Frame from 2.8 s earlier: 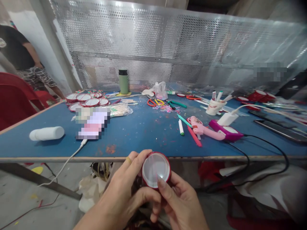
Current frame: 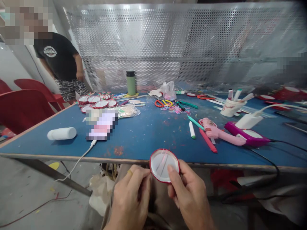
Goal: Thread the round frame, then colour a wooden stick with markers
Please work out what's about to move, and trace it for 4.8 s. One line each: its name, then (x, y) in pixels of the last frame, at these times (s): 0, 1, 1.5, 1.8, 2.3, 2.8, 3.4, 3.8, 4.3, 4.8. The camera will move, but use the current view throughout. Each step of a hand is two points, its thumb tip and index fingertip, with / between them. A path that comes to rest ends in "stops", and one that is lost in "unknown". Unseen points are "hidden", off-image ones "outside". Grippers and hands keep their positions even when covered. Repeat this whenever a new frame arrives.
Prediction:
round red jar lid with white inside: (165, 166) (163, 168) (163, 167) (166, 168) (163, 162) (162, 130) (158, 122) (161, 139) (160, 144) (161, 147)
left hand: (146, 178)/(154, 177) (147, 182)/(151, 194) (147, 181)/(152, 189) (149, 177)/(152, 187) (158, 146)/(163, 155) (160, 121)/(157, 128) (153, 118)/(153, 123) (159, 133)/(161, 134) (157, 135)/(161, 140) (155, 138)/(160, 142)
right hand: (167, 165)/(166, 176) (167, 167)/(162, 172) (166, 166)/(162, 172) (169, 163)/(168, 175) (165, 154)/(165, 166) (211, 114)/(207, 124) (160, 132)/(160, 134) (210, 97)/(205, 103) (189, 108)/(190, 104) (189, 111)/(190, 109)

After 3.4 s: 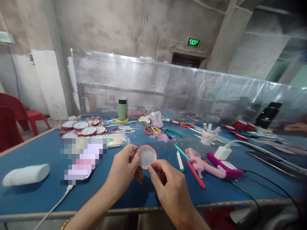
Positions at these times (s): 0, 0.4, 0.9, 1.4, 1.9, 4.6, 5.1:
round red jar lid with white inside: (147, 157) (150, 175) (149, 182) (150, 185) (150, 186) (141, 187) (142, 188)
left hand: (142, 152)/(142, 157) (148, 168)/(149, 168) (147, 172)/(150, 177) (144, 174)/(149, 178) (145, 175)/(151, 182) (147, 207)/(141, 176) (145, 210)/(143, 175)
right hand: (150, 168)/(149, 170) (189, 133)/(186, 137) (173, 136)/(174, 133) (173, 140)/(175, 137) (173, 131)/(174, 131) unknown

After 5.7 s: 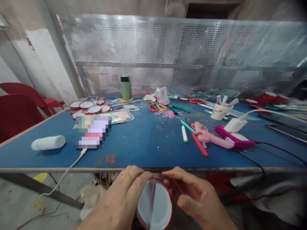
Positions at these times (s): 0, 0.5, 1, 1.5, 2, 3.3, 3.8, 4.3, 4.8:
round red jar lid with white inside: (154, 204) (157, 214) (158, 210) (152, 198) (146, 186) (150, 192) (156, 192) (155, 195) (154, 190)
thin red rubber band: (177, 186) (168, 202) (166, 204) (156, 195) (149, 185) (152, 192) (160, 192) hidden hidden
left hand: (147, 213)/(156, 177) (150, 222)/(160, 188) (153, 218)/(159, 182) (149, 205)/(151, 175) (149, 200)/(139, 166) (155, 214)/(144, 169) (150, 213)/(147, 166) (133, 189)/(146, 179) (134, 190)/(143, 180)
right hand: (178, 200)/(162, 176) (165, 217)/(155, 187) (164, 218)/(153, 200) (166, 196)/(162, 181) (164, 203)/(162, 179) (172, 196)/(166, 186) (163, 182)/(154, 183) (169, 197)/(161, 188) (168, 187)/(159, 180)

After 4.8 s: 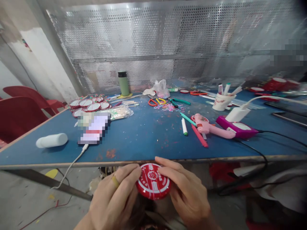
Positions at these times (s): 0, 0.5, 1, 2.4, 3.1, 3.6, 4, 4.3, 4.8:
round red jar lid with white inside: (153, 180) (147, 180) (148, 183) (143, 156) (137, 132) (138, 135) stops
left hand: (134, 180)/(142, 171) (132, 177)/(140, 171) (131, 180)/(140, 173) (141, 152)/(135, 159) (137, 131)/(132, 142) (137, 132)/(133, 144) (137, 132)/(133, 143) (137, 134)/(134, 145) (137, 134)/(133, 145)
right hand: (167, 177)/(157, 170) (159, 198)/(150, 184) (158, 200)/(154, 188) (187, 126)/(186, 124) (166, 100)/(167, 97) (167, 103)/(168, 101) (165, 104)/(165, 101) (169, 103)/(170, 100) (172, 111)/(174, 110)

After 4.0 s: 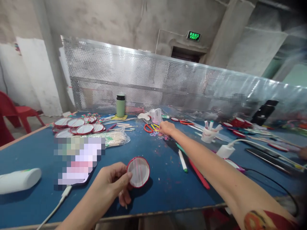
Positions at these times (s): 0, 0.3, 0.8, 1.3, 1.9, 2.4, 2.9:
left hand: (138, 171)/(131, 184) (140, 173)/(131, 186) (139, 174)/(130, 187) (139, 173)/(131, 186) (139, 176)/(131, 190) stops
right hand: (159, 130)/(159, 127) (163, 130)/(164, 127) (167, 140)/(167, 138) (166, 139)/(166, 137) (170, 133)/(171, 131) (174, 136)/(175, 134) unknown

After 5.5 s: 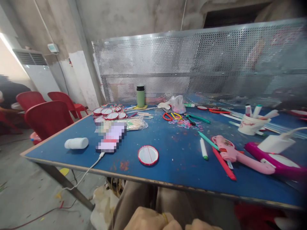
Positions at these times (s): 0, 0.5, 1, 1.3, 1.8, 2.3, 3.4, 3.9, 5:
round red jar lid with white inside: (148, 155) (146, 155) (148, 202) outside outside outside (155, 211) (155, 214) (156, 215)
thin red rubber band: (150, 155) (150, 174) (149, 203) outside outside outside (163, 212) (163, 215) (164, 216)
thin teal rubber band: hidden hidden hidden outside outside outside (164, 217) (163, 221) (166, 221)

